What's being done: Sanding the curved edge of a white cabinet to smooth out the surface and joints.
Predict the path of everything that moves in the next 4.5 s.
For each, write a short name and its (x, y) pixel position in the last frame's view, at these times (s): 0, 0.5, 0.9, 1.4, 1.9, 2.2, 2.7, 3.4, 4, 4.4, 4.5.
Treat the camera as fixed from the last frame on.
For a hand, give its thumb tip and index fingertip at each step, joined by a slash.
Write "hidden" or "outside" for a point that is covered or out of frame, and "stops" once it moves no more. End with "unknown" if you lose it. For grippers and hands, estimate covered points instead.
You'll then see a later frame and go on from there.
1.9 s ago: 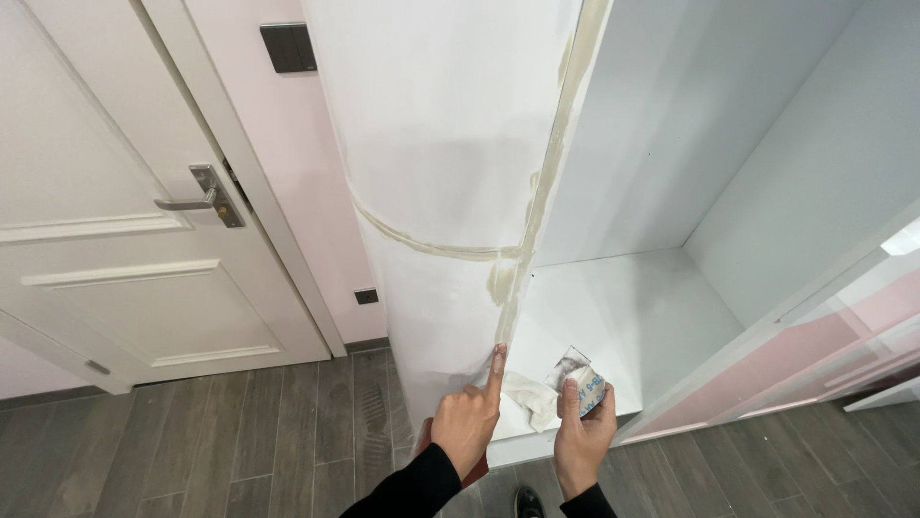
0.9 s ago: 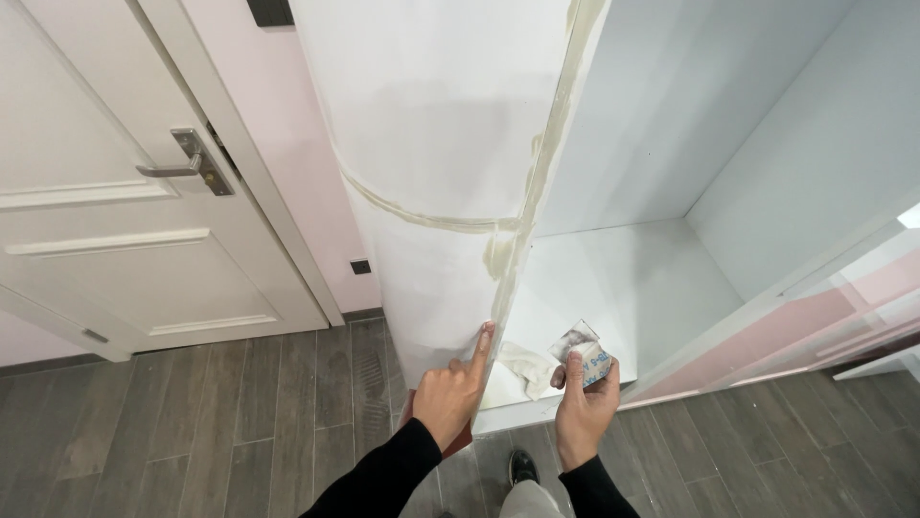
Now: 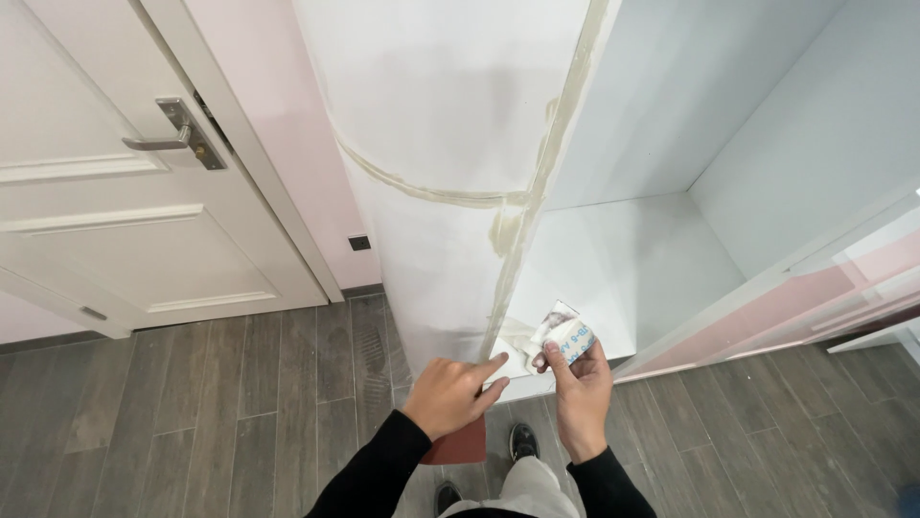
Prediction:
small folded gray sandpaper: (563, 334) (530, 345) (534, 327) (542, 335) (530, 304) (525, 291) (522, 291) (517, 300) (513, 314) (520, 301) (526, 282)
red-brown sandpaper sheet: (459, 443) (493, 432) (514, 402) (532, 436) (456, 404) (436, 378) (430, 370) (431, 370) (425, 366) stops
left hand: (503, 381)/(505, 356) (506, 354)/(510, 345) (487, 349)/(527, 329) (525, 354)/(523, 335) (455, 330)/(454, 314) (432, 302)/(431, 300) (428, 291)/(428, 299) (427, 290)/(426, 315) (428, 284)/(425, 301) (443, 282)/(426, 303) (442, 282)/(422, 306)
right hand: (549, 343)/(557, 335) (516, 355)/(520, 343) (535, 345)/(538, 308) (537, 332)/(535, 328) (521, 304)/(523, 295) (513, 285)/(527, 280) (506, 283)/(524, 285) (500, 290)/(520, 294) (494, 305)/(514, 307) (501, 289)/(520, 295) (508, 271)/(528, 279)

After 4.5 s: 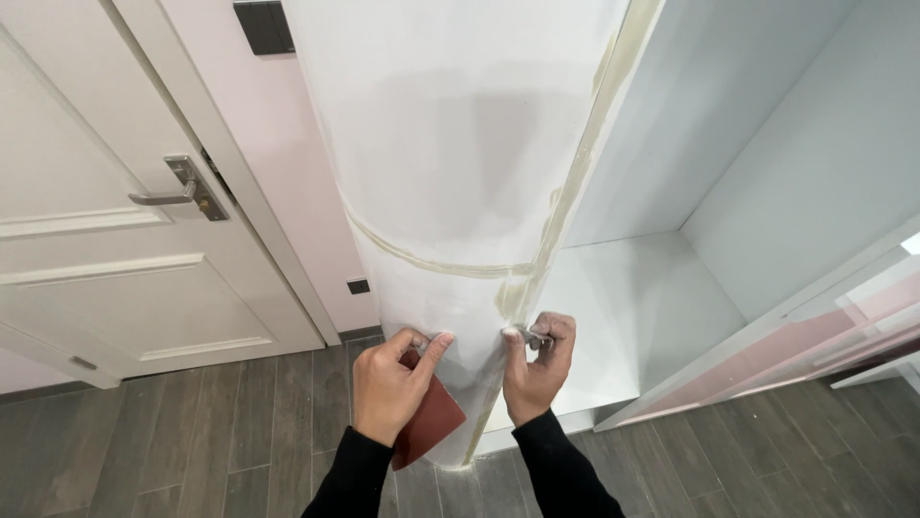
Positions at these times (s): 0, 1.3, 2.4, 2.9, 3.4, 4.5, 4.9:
small folded gray sandpaper: (530, 337) (528, 345) (517, 361) (527, 348) (522, 336) (508, 367) (513, 386)
red-brown sandpaper sheet: (430, 423) (432, 417) (439, 417) (442, 422) (458, 440) (453, 467) (454, 458)
left hand: (448, 340)/(428, 364) (449, 338)/(423, 368) (448, 338)/(421, 373) (448, 339)/(426, 374) (461, 353)/(450, 375) (464, 395)/(405, 353) (471, 403)/(415, 361)
right hand: (512, 325)/(533, 334) (510, 336)/(528, 347) (499, 356)/(518, 361) (512, 337)/(532, 346) (504, 332)/(531, 335) (489, 362)/(509, 364) (493, 385)/(514, 381)

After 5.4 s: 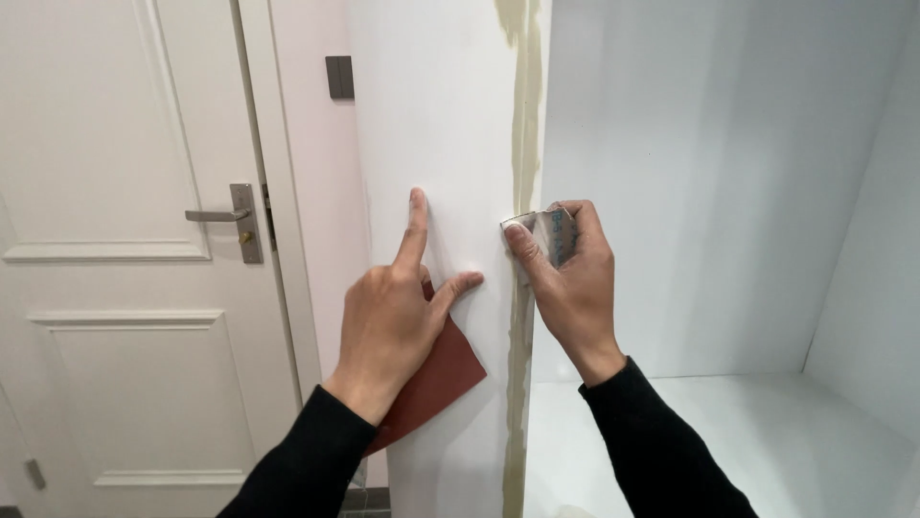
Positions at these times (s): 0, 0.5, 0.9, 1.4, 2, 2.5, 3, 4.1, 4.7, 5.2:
small folded gray sandpaper: (543, 236) (538, 268) (545, 251) (550, 228) (536, 280) (539, 208) (541, 222) (536, 190) (528, 433) (514, 510)
red-brown sandpaper sheet: (436, 377) (418, 363) (412, 350) (426, 368) (435, 377) (432, 378) (434, 385) (440, 384) outside outside
left hand: (478, 278)/(416, 192) (459, 261)/(399, 164) (460, 255)/(391, 154) (472, 280)/(410, 191) (473, 283)/(388, 197) (468, 286)/(392, 204) (466, 292)/(390, 211) (466, 280)/(391, 207) (507, 480)/(501, 443) (503, 512)/outside
right hand: (512, 226)/(541, 231) (506, 264)/(531, 262) (511, 245)/(543, 248) (512, 219)/(545, 215) (503, 275)/(529, 263) (494, 202)/(535, 195) (491, 220)/(538, 203) (487, 185)/(545, 174) (532, 428)/(532, 426) (530, 497)/(516, 512)

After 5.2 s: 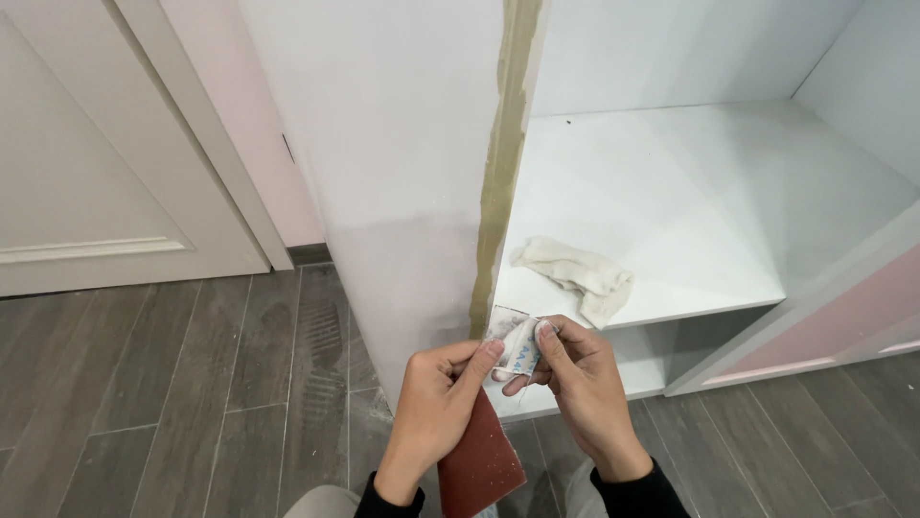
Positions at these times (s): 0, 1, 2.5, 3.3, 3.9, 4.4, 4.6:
small folded gray sandpaper: (515, 344) (507, 381) (525, 392) outside outside outside outside
red-brown sandpaper sheet: (480, 463) (455, 478) (489, 493) (398, 240) (379, 79) stops
left hand: (499, 343)/(505, 384) (497, 384)/(506, 385) (515, 401)/(517, 390) outside outside outside outside
right hand: (536, 326)/(516, 349) (524, 370)/(498, 382) (532, 400)/(522, 387) outside outside outside outside

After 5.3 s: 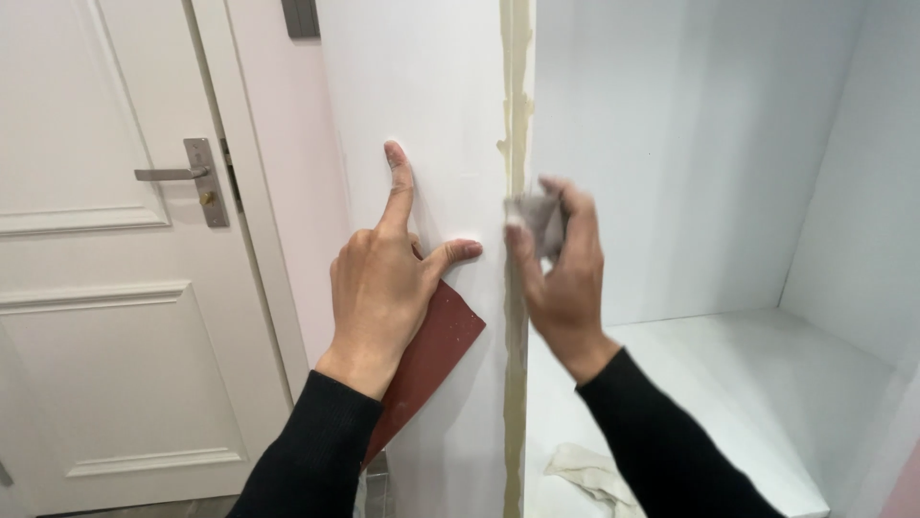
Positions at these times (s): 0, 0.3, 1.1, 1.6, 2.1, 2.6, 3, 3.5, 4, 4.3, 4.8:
small folded gray sandpaper: (535, 223) (532, 197) (522, 271) (515, 248) (521, 206) (570, 238) (549, 248) (536, 238) (530, 251) (538, 262) (544, 202)
right hand: (515, 226)/(546, 183) (511, 198)/(544, 153) (506, 277)/(534, 237) (502, 254)/(528, 216) (505, 211)/(534, 170) (557, 244)/(591, 231) (526, 254)/(540, 259) (510, 247)/(540, 233) (505, 258)/(537, 246) (514, 270)/(542, 263) (516, 208)/(549, 209)

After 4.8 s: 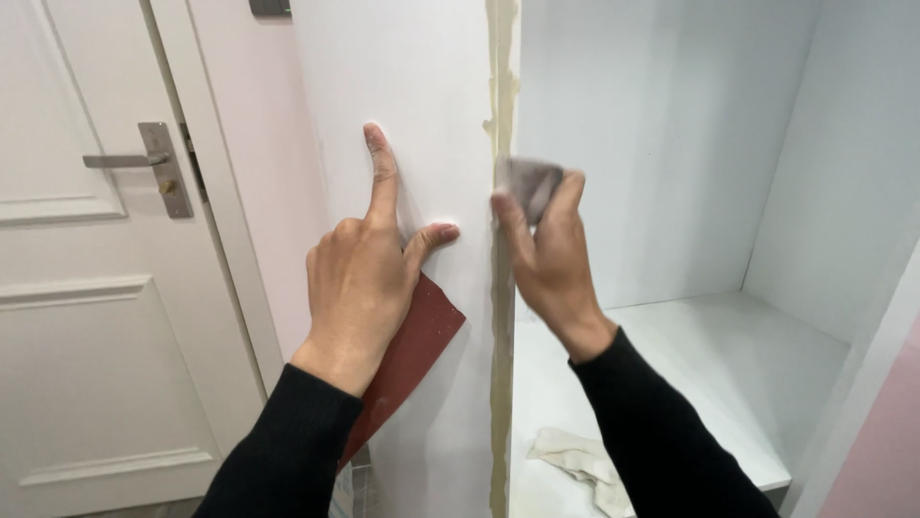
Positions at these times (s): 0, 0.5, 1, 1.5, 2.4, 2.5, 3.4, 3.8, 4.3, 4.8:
small folded gray sandpaper: (529, 187) (531, 189) (517, 258) (518, 227) (527, 193) (528, 218) (520, 270) (520, 286) (524, 257) (519, 199)
right hand: (502, 193)/(534, 195) (500, 199)/(532, 201) (495, 265)/(521, 271) (494, 235)/(526, 244) (503, 201)/(533, 207) (504, 229)/(531, 231) (497, 278)/(525, 289) (497, 295)/(522, 303) (501, 265)/(530, 268) (494, 210)/(526, 215)

